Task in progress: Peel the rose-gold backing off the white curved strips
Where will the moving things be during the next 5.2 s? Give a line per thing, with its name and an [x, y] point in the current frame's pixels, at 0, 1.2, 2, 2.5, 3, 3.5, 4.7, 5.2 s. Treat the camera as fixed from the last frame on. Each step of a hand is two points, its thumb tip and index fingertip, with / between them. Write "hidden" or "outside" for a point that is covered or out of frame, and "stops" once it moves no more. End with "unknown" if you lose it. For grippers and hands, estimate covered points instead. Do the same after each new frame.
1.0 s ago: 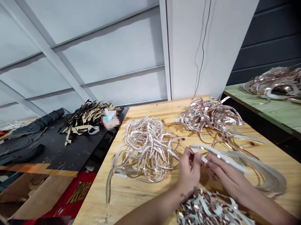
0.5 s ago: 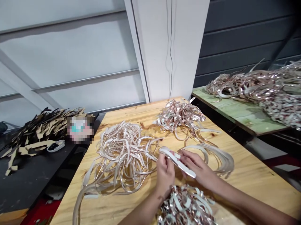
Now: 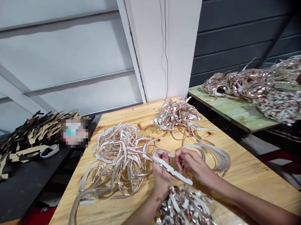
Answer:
white curved strip with rose-gold backing: [161, 162] [167, 173] [169, 172] [164, 164] [156, 161] [171, 151] [174, 162] [174, 158]
left hand: [170, 150]/[169, 158] [178, 154]/[175, 162] [176, 154]/[175, 163] [174, 153]/[175, 160] [173, 153]/[173, 158] [175, 158]/[176, 165] [168, 154]/[175, 164] [176, 158]/[180, 167]
right hand: [178, 154]/[176, 162] [176, 156]/[176, 158] [177, 155]/[175, 157] [178, 155]/[180, 159] [177, 158]/[175, 163] [177, 163]/[178, 169] [188, 168]/[188, 173] [184, 164]/[185, 169]

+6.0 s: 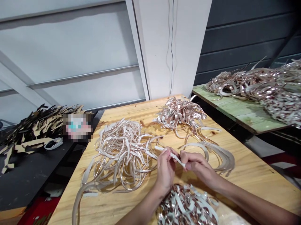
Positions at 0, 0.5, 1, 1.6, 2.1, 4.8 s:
white curved strip with rose-gold backing: [173, 156] [176, 156] [177, 158] [178, 159] [179, 160] hidden
left hand: [170, 150]/[175, 157] [171, 148]/[172, 157] [170, 146]/[168, 157] stops
right hand: [185, 166]/[186, 171] [190, 168]/[193, 174] [191, 167]/[195, 176] [194, 169]/[201, 175] [198, 173]/[204, 175] unknown

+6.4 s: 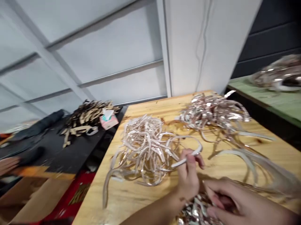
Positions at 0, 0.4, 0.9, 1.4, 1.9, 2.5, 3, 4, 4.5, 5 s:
white curved strip with rose-gold backing: [198, 151] [200, 150] [212, 152] [215, 152] [212, 157] [211, 152] [205, 151] [204, 151] [204, 145] [204, 148]
left hand: [191, 155]/[201, 161] [191, 155]/[202, 161] [206, 162]/[217, 152] [214, 166]/[220, 148] [215, 168]/[219, 154] [198, 156]/[205, 160] [199, 150]/[207, 158] [202, 158]/[197, 150] [206, 159]/[209, 164] [208, 159]/[211, 164]
right hand: [212, 210]/[219, 210] [210, 179]/[215, 191] [214, 158]/[214, 168] [214, 158]/[215, 167] [218, 157]/[221, 164] [212, 158]/[211, 151] [215, 162]/[212, 159] [216, 160]/[216, 162] [212, 161]/[210, 158] [215, 161]/[212, 166]

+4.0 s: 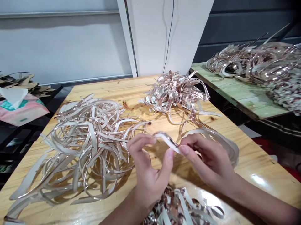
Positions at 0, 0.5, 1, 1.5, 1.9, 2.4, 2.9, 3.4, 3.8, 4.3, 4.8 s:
white curved strip with rose-gold backing: [167, 140] [168, 133] [168, 136] [168, 136] [169, 135] [166, 134] [168, 139] [156, 136] [57, 99] hidden hidden
left hand: [165, 151]/[159, 143] [169, 150]/[173, 155] [171, 149]/[175, 154] [172, 148]/[174, 154] [172, 146]/[174, 155] [171, 144]/[172, 153] [174, 152]/[176, 156] [158, 146]/[162, 151] [54, 95]/[63, 112] [31, 81]/[53, 85] [185, 149]/[188, 154]
right hand: [181, 149]/[181, 152] [176, 151]/[174, 148] [179, 150]/[176, 157] [177, 149]/[176, 159] [177, 147]/[178, 158] [174, 146]/[171, 153] unknown

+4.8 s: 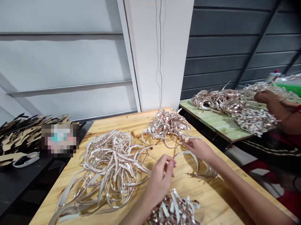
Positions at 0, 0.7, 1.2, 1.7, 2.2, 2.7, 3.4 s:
white curved strip with rose-gold backing: [183, 142] [172, 148] [152, 167] [149, 157] [154, 166] [156, 169] [151, 157]
left hand: [173, 160]/[176, 165] [170, 160]/[172, 163] [165, 164]/[170, 164] [163, 158]/[163, 163] [165, 160]/[166, 168] [165, 162]/[167, 171] [163, 157]/[167, 170]
right hand: [185, 144]/[188, 147] [178, 146]/[180, 155] [167, 162]/[166, 171] [167, 164]/[165, 173] [168, 163]/[165, 166] [169, 163]/[169, 171] [173, 163]/[172, 172]

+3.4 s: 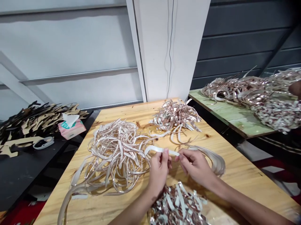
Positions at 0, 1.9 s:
white curved strip with rose-gold backing: [156, 149] [178, 157]
right hand: [179, 156]/[178, 164] [181, 162]/[182, 164]

